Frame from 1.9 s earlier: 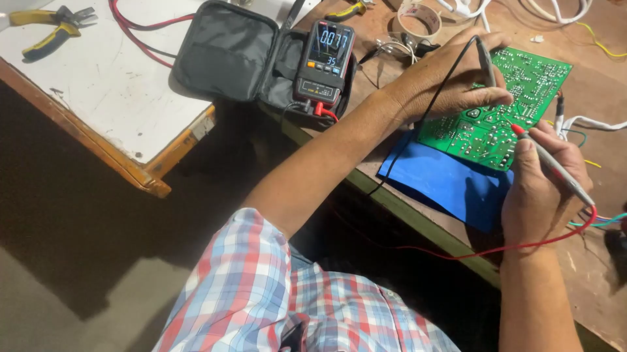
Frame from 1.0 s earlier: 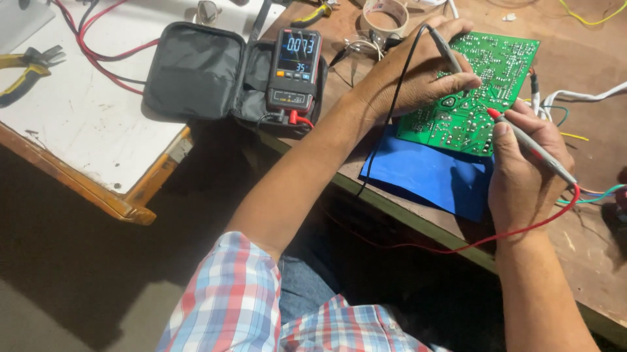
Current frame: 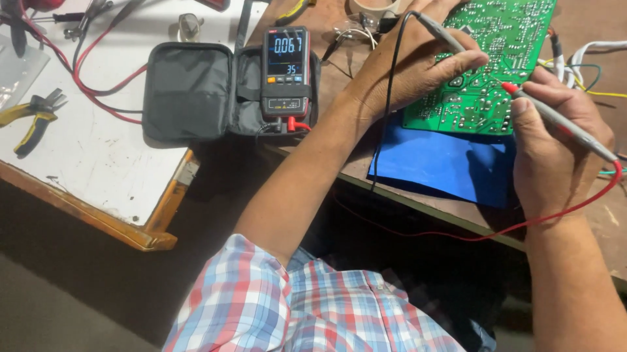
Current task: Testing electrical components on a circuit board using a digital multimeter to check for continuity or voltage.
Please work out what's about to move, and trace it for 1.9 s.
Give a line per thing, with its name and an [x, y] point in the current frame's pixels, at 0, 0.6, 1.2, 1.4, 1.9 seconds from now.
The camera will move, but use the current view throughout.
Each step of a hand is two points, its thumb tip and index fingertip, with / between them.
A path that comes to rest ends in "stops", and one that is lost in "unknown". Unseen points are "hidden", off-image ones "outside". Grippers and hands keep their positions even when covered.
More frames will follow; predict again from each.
red-tipped multimeter probe: [558, 120] [546, 112] [544, 108] stops
gray multimeter probe with black lead: [443, 34] [462, 41] [459, 38] [460, 38] [464, 42]
left hand: [486, 60]/[475, 60] [484, 61]/[477, 53] [482, 58]/[477, 53] [484, 59]/[477, 54] [487, 58]/[477, 43]

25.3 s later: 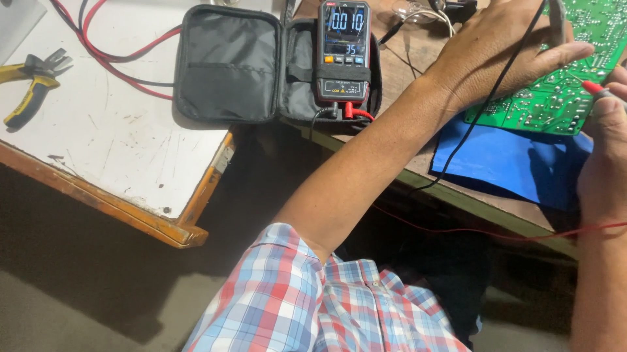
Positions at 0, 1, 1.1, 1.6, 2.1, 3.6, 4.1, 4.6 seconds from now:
gray multimeter probe with black lead: [556, 22] [555, 27] [556, 25] [557, 29] stops
left hand: [587, 53]/[561, 20] [587, 52]/[559, 48] [587, 52]/[559, 46] [587, 49]/[561, 34] [587, 49]/[557, 38] [584, 51]/[559, 35] stops

